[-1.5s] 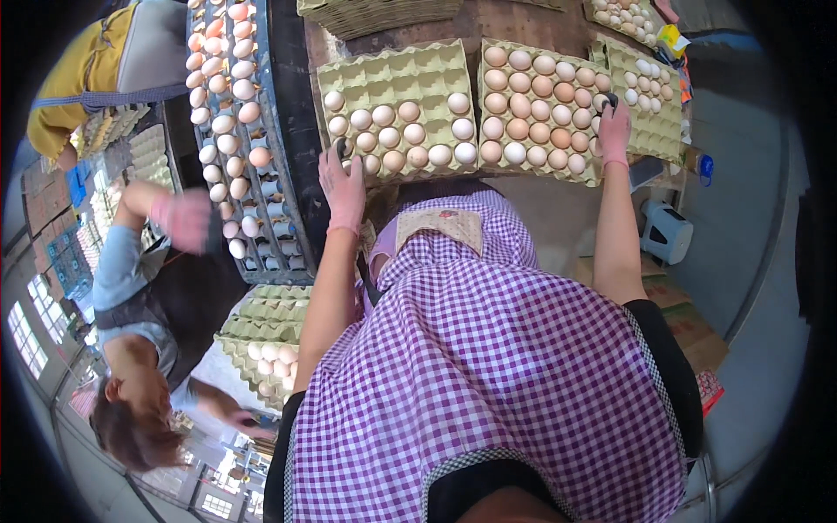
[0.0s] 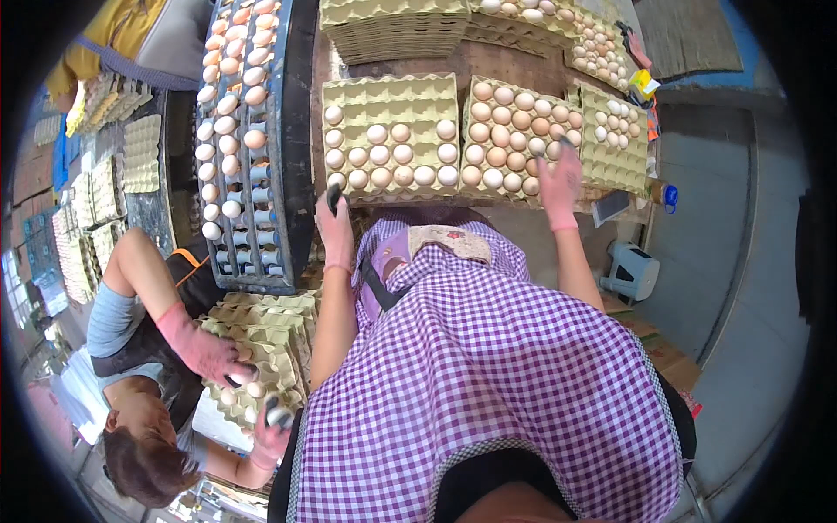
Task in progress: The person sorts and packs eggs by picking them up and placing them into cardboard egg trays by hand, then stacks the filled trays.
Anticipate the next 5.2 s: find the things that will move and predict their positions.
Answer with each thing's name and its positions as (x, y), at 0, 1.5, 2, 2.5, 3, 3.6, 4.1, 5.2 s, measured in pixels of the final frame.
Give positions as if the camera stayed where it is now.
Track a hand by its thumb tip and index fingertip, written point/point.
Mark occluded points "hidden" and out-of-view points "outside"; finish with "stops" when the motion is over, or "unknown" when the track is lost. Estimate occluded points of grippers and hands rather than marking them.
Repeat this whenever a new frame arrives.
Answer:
pair of pale eggs: hidden (347, 195) (328, 176) (289, 221) (271, 270) (265, 242) hidden hidden
pair of cream eggs: (402, 143) (412, 153) (365, 99) (300, 159) (264, 157) hidden hidden hidden
pair of light tan eggs: hidden hidden hidden hidden hidden (347, 147) (346, 152) (314, 206)
pair of pinkish white eggs: (447, 141) (447, 141) (447, 141) (447, 141) (447, 141) (447, 141) (455, 146) (482, 151)
left hand: (344, 196)/(338, 186) (345, 192)/(347, 171) (355, 166)/(337, 167) (308, 220)/(291, 223) (289, 262)/(267, 270) (295, 187)/(269, 183) (346, 153)/(345, 135) (315, 203)/(312, 177)
right hand: (539, 163)/(559, 152) (410, 161)/(415, 147) (360, 116)/(348, 99) (303, 171)/(289, 149) (262, 168)/(254, 155) (460, 99)/(457, 86) (467, 147)/(459, 132) (484, 135)/(465, 127)

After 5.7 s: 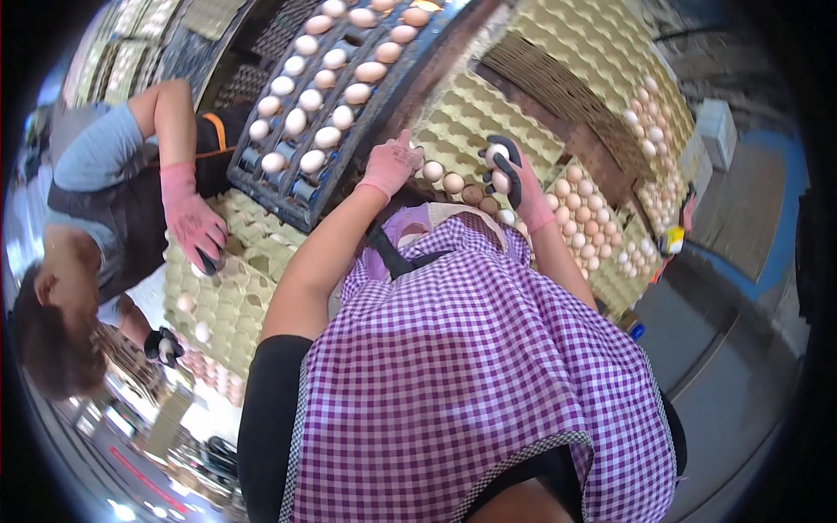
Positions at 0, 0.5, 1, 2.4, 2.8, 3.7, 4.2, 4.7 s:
pair of light tan eggs: (408, 157) (312, 183) (303, 188) hidden hidden hidden hidden hidden
pair of pinkish white eggs: (498, 169) (482, 150) (305, 149) hidden hidden hidden hidden hidden
pair of beige eggs: (443, 177) (443, 177) (443, 177) (443, 177) (442, 168) (448, 118) outside hidden
pair of white eggs: (505, 217) (505, 217) (505, 217) (505, 217) (494, 204) (542, 212) (553, 244) (561, 127)
left hand: (410, 164)/(414, 159) (327, 188)/(302, 177) (276, 174)/(257, 168) (417, 165)/(421, 134) (426, 177)/(441, 157) (448, 123)/(441, 99) (429, 4)/outside outside
right hand: (496, 153)/(490, 141) (478, 135)/(471, 121) (319, 153)/(314, 121) (510, 226)/(516, 209) (488, 216)/(498, 195) (553, 200)/(534, 192) (562, 232)/(550, 218) (588, 136)/(569, 112)

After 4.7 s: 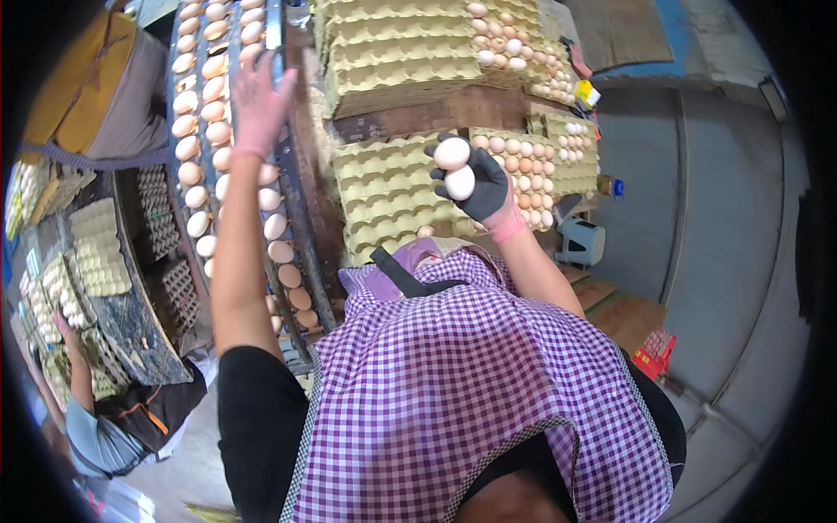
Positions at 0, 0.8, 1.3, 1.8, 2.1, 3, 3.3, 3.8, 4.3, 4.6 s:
green cardboard egg tray: (403, 196) (403, 196) (403, 196) (403, 196) (403, 196) (513, 154) (435, 63) (403, 41) hidden hidden
pair of white eggs: (455, 167) (407, 228) hidden hidden hidden hidden hidden hidden hidden hidden
light brown egg: (425, 233) hidden hidden (449, 192) (509, 126) hidden hidden hidden hidden hidden
left hand: (293, 74)/(280, 53) (282, 320)/(258, 325) (384, 280)/(366, 271) (373, 247)/(355, 239) (349, 237)/(319, 232) (491, 239)/(475, 205) (427, 238)/(398, 213) (391, 263)/(370, 252) (392, 278)/(372, 267) (410, 270)/(393, 256)
right hand: (479, 149)/(448, 138) (404, 236)/(387, 221) (427, 232)/(419, 211) (458, 201)/(448, 180) (520, 124)/(512, 118) (510, 224)/(507, 147) (445, 45)/outside (407, 82)/(395, 46) (387, 210)/(383, 203) (385, 219)/(375, 213)

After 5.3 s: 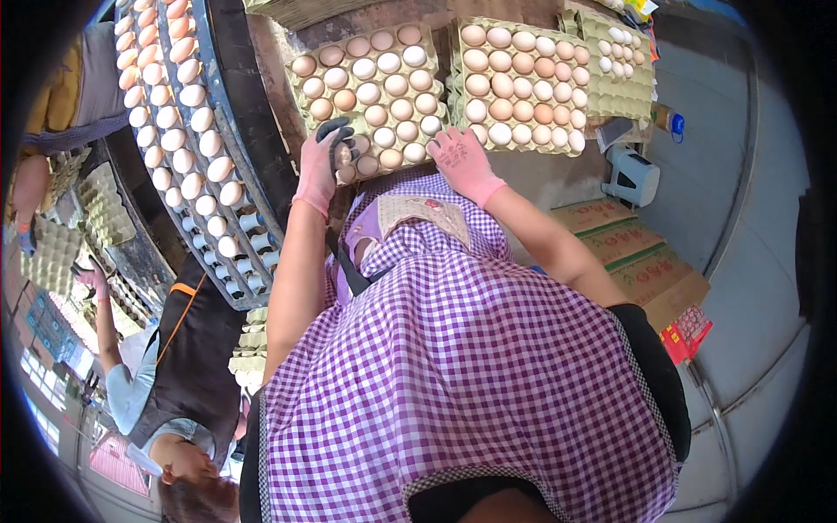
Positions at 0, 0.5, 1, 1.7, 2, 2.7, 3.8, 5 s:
white egg: (356, 145) (359, 137) (293, 99) outside hidden hidden hidden hidden
pair of tan eggs: (309, 76) (309, 76) (309, 76) (309, 76) (309, 76) (305, 72) (306, 119) (266, 246)
pair of pinkish eggs: (396, 38) (396, 38) (396, 38) (396, 38) (396, 38) (437, 43) (370, 47) (230, 161)
left hand: (344, 130)/(350, 121) (340, 136)/(333, 103) (291, 191)/(301, 177) (334, 177)/(324, 171) (306, 78)/(285, 64) (324, 74)/(307, 71) (306, 98)/(308, 83) (267, 242)/(255, 247)
right hand: (442, 160)/(441, 149) (368, 155)/(364, 126) (302, 112)/(284, 93) outside (421, 44)/(422, 28) (431, 25)/(426, 22) (367, 49)/(360, 36) (233, 170)/(226, 158)

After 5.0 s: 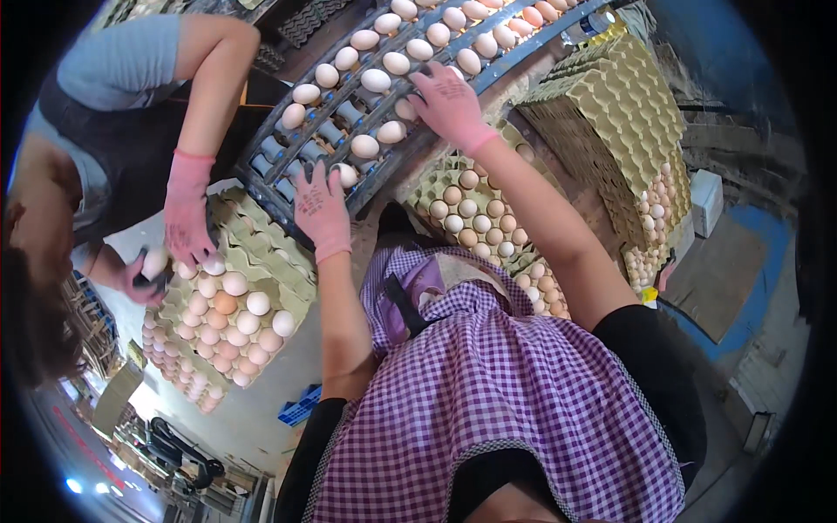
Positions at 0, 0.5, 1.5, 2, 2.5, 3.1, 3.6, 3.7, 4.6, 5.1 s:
pair of light brown eggs: hidden (506, 199) (497, 182) (488, 184) (486, 183) (346, 212) (316, 213) (315, 217) hidden hidden
pair of off-white eggs: (543, 200) (543, 200) (533, 199) (539, 205) (534, 206) (411, 185) (355, 166) (351, 171) hidden hidden
small white egg: hidden hidden hidden hidden hidden hidden hidden hidden (261, 146) (342, 92)
left hand: (344, 174)/(324, 162) (479, 188)/(485, 165) (492, 202)/(495, 187) (485, 207)/(490, 192) (491, 204)/(495, 188) (358, 217)/(334, 202) (340, 211)/(306, 198) (333, 214)/(298, 202) (267, 182)/(256, 174) (330, 155)/(300, 154)
right hand: (410, 111)/(415, 99) (524, 225)/(534, 213) (527, 200)/(533, 189) (528, 212)/(534, 196) (518, 204)/(524, 192) (420, 196)/(417, 166) (362, 186)/(347, 168) (359, 179)/(345, 160) (269, 158)/(264, 148) (348, 114)/(339, 104)

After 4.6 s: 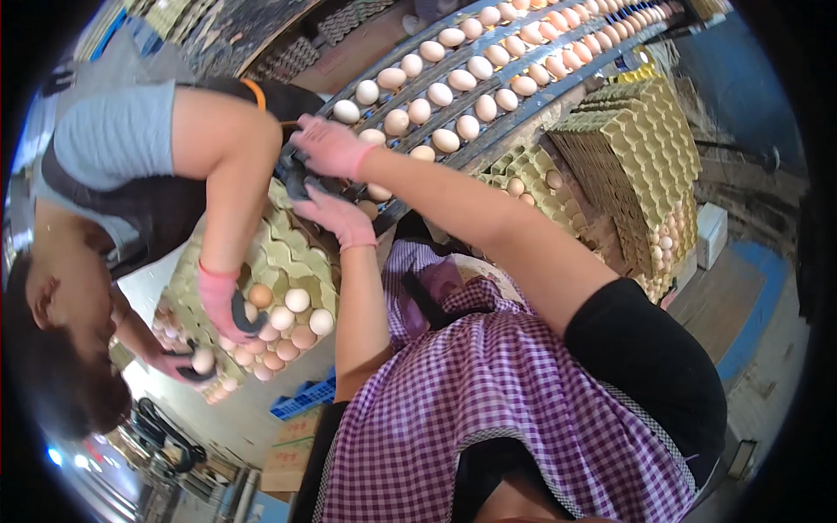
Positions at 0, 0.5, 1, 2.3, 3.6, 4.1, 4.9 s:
small white egg: (303, 141) (392, 99) (608, 225) (644, 291) hidden hidden hidden
pair of pale eggs: hidden hidden hidden hidden (530, 234) (520, 239) (443, 198)
pair of cream eggs: hidden hidden hidden (574, 252) (557, 243) (546, 250) (533, 202)
left hand: (310, 179)/(297, 169) (377, 161)/(345, 156) (566, 164)/(558, 129) (636, 154)/(639, 128) (532, 244)/(540, 230) (518, 250)/(515, 246) (454, 208)/(455, 197)
right hand: (311, 155)/(306, 143) (396, 122)/(388, 111) (611, 236)/(609, 216) (646, 289)/(646, 287) (560, 243)/(562, 238) (539, 256)/(541, 248) (525, 214)/(519, 202)

